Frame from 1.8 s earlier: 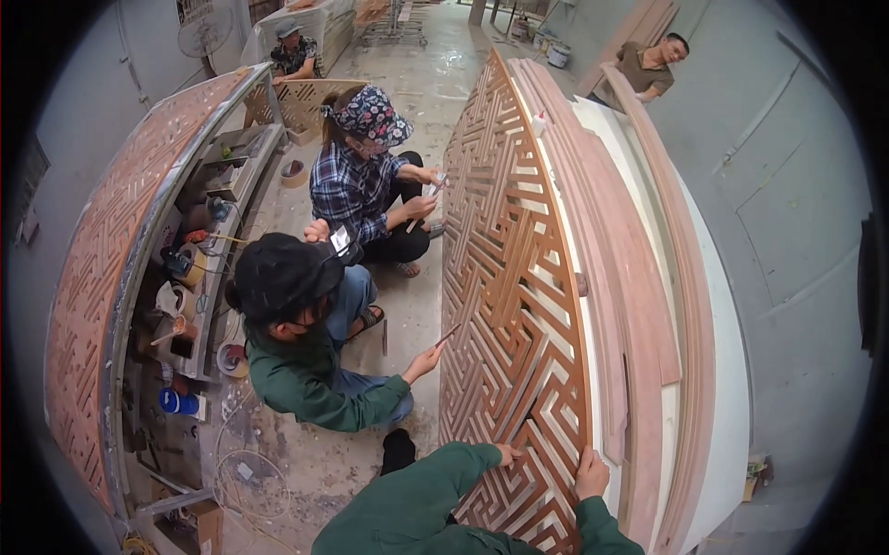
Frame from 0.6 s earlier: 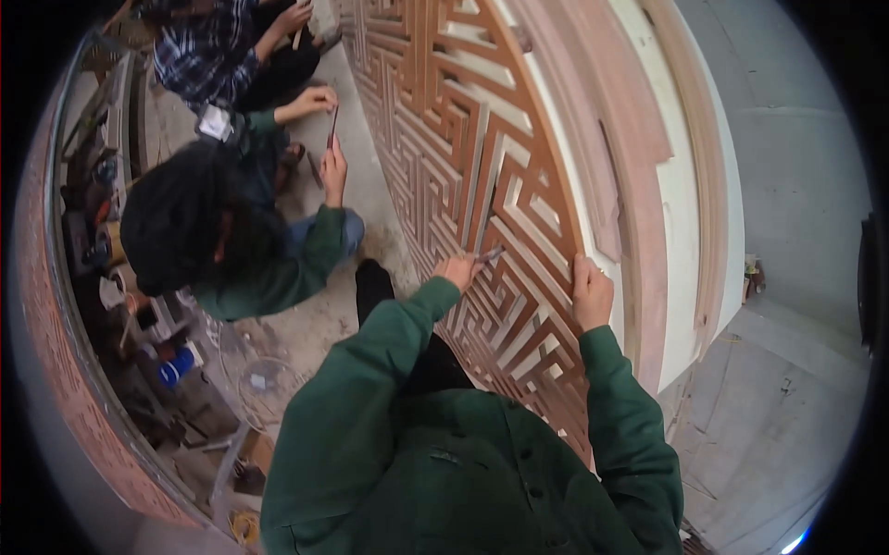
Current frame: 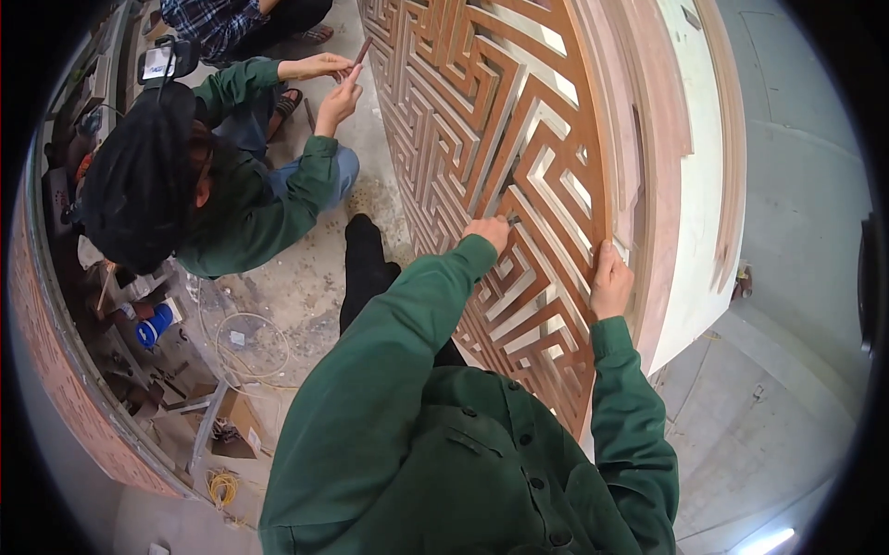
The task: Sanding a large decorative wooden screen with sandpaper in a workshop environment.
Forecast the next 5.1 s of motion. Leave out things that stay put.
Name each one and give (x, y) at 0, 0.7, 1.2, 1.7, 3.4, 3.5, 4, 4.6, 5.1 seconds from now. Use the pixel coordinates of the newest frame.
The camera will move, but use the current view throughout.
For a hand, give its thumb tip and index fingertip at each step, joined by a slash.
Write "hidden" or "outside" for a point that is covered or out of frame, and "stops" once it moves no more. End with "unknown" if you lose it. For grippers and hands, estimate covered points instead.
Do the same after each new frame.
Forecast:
sandpaper-wrapped sanding stick: (508, 221) (503, 232) (501, 228) (511, 230) (498, 231) (492, 229) (508, 236) (500, 234) (490, 232)
left hand: (500, 229)/(493, 230) (496, 245)/(487, 237) (501, 237)/(496, 230) (497, 242)/(510, 231) (490, 252)/(501, 234) (486, 250)/(500, 227) (503, 249)/(513, 236) (487, 250)/(502, 233) (480, 244)/(471, 235)

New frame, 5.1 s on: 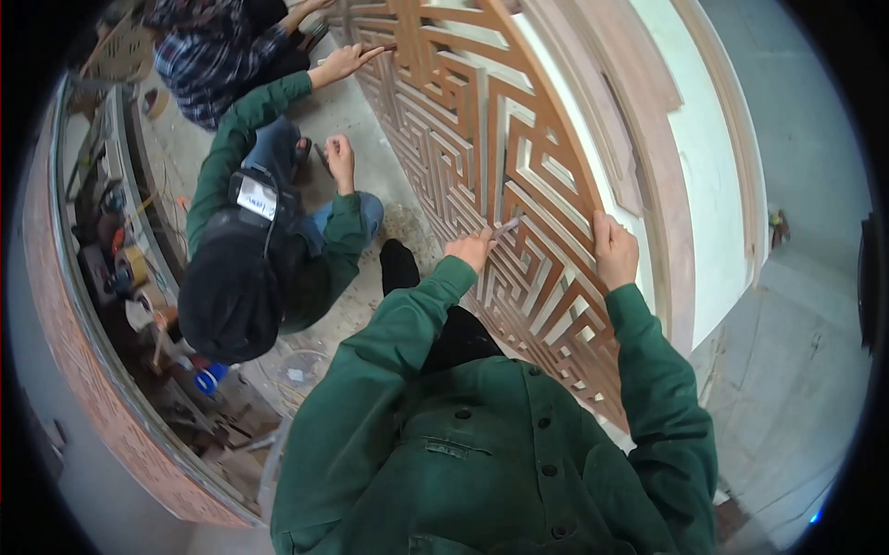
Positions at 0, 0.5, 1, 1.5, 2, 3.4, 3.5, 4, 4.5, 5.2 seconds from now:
sandpaper-wrapped sanding stick: (503, 229) (508, 212) (505, 211) (505, 215) (499, 221) (505, 217) (506, 216) (504, 212) (508, 210) (504, 221)
left hand: (496, 243)/(486, 237) (511, 212)/(493, 208) (507, 209)/(494, 210) (507, 211)/(492, 215) (505, 221)/(490, 223) (507, 222)/(491, 225) (508, 217)/(490, 221) (509, 213)/(493, 215) (511, 208)/(496, 212) (508, 221)/(493, 224)

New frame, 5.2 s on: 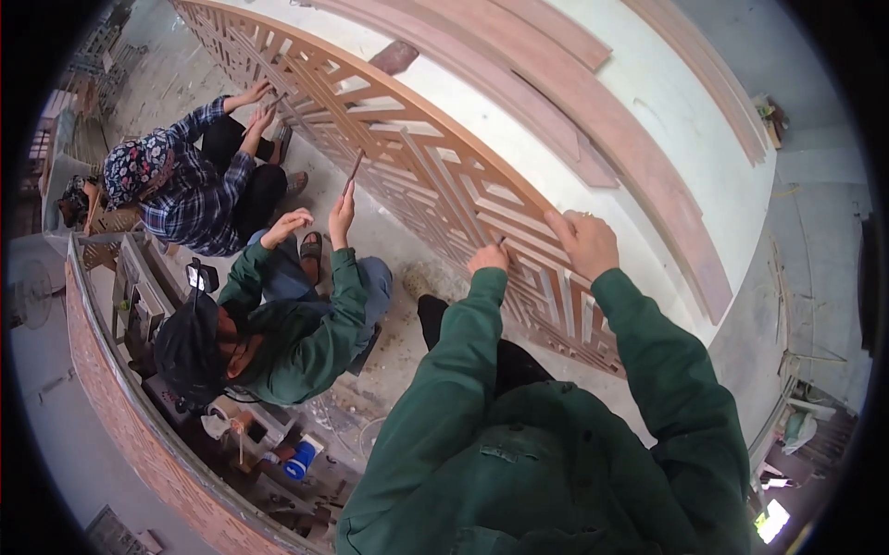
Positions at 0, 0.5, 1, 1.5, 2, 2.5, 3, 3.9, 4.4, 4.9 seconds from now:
sandpaper-wrapped sanding stick: (500, 243) (503, 238) (496, 236) (495, 233) (498, 242) (506, 247) (472, 273) (372, 343) stops
left hand: (503, 242)/(493, 250) (505, 239)/(496, 247) (500, 234)/(489, 240) (499, 231)/(488, 240) (502, 240)/(489, 251) (504, 249)/(498, 255) (466, 285)/(453, 294) (375, 356)/(369, 367) stops
right hand: (553, 214)/(570, 233) (557, 214)/(572, 234) (558, 215)/(574, 235) (559, 214)/(577, 234) (555, 217)/(574, 236) (555, 213)/(573, 233) (550, 203)/(562, 216) (536, 204)/(550, 207) (531, 208)/(544, 209) (530, 210)/(543, 209)

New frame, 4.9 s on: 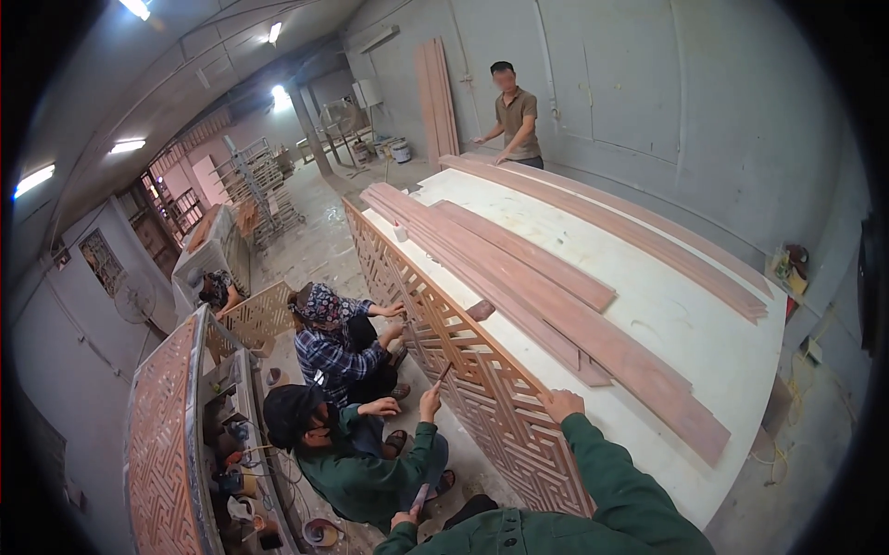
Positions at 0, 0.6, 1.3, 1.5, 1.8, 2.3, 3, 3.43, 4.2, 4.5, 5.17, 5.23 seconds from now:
sandpaper-wrapped sanding stick: (420, 498) (427, 493) (428, 494) (436, 490) (433, 487) (489, 439) (556, 432) (566, 460) (507, 465) (513, 460) (526, 462) (528, 461)
left hand: (416, 507)/(409, 520) (422, 500)/(416, 513) (427, 499)/(418, 510) (433, 497)/(423, 509) (430, 496)/(423, 504) (478, 460)/(474, 469) (535, 447)/(543, 440) (469, 459)/(466, 457) (535, 352)/(531, 336) (544, 354)/(538, 338) stops
right hand: (540, 397)/(554, 402) (541, 397)/(554, 402) (544, 400)/(557, 405) (544, 397)/(557, 402) (547, 395)/(560, 400) (550, 390)/(562, 389) (550, 436)/(536, 442) (557, 464)/(546, 466) (488, 474)/(499, 471) (498, 468)/(516, 464) (520, 464)/(537, 458) (519, 460)/(536, 453)

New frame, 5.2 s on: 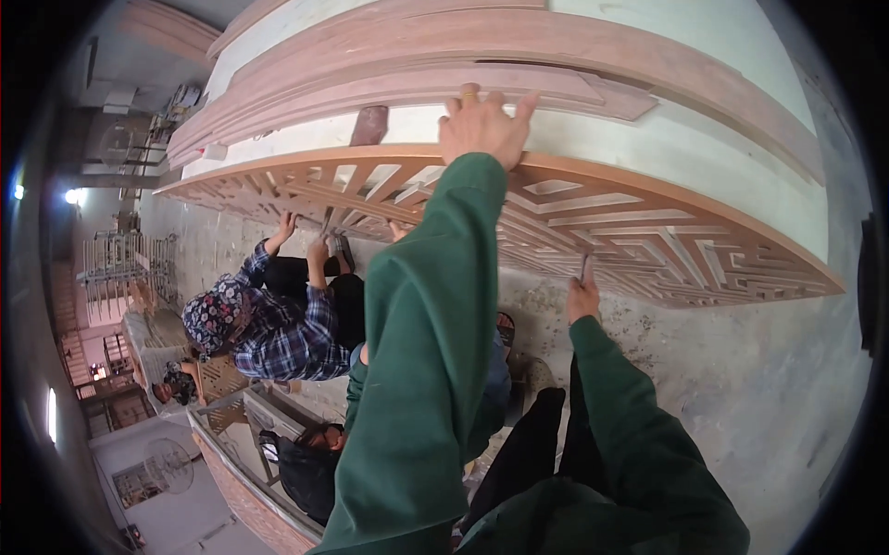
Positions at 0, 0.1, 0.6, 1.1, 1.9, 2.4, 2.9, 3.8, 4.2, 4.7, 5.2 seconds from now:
sandpaper-wrapped sanding stick: (586, 269) (587, 267) (556, 255) (583, 257) (523, 235) hidden hidden (546, 245) (593, 273) (552, 263) (518, 248)
left hand: (534, 101)/(498, 101) (533, 104)/(498, 104) (520, 106)/(486, 114) (534, 108)/(501, 116) (523, 111)/(491, 121) (541, 117)/(510, 127) (542, 113)/(510, 128) (547, 128)/(510, 145) (533, 111)/(497, 132) (532, 128)/(496, 146) (509, 108)/(472, 122)
right hand: (582, 278)/(595, 255) (576, 274)/(589, 250) (551, 267)/(562, 239) (569, 270)/(578, 240) (508, 254)/(525, 220) (502, 235)/(508, 221) (466, 239)/(468, 218) (533, 260)/(546, 233) (576, 291)/(591, 257) (545, 285)/(555, 249) (509, 269)/(527, 236)

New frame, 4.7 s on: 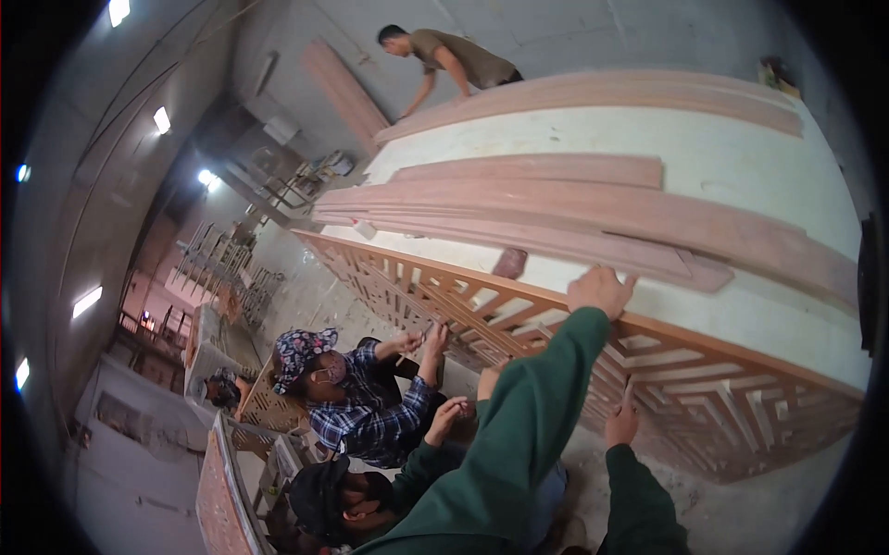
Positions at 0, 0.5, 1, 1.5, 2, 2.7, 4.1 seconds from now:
sandpaper-wrapped sanding stick: (628, 393) (605, 374) (616, 389) (633, 433) (637, 412) (601, 392) (660, 424)
left hand: (631, 272)/(606, 285) (619, 257)/(594, 264) (622, 260)/(595, 264) (612, 257)/(586, 258) (618, 258)/(593, 260) (616, 261)/(591, 265) (622, 264)/(594, 270)
right hand: (619, 411)/(633, 381) (594, 390)/(614, 366) (604, 405)/(631, 382) (622, 457)/(641, 428) (618, 418)/(639, 400) (593, 404)/(611, 383) (650, 446)/(663, 412)

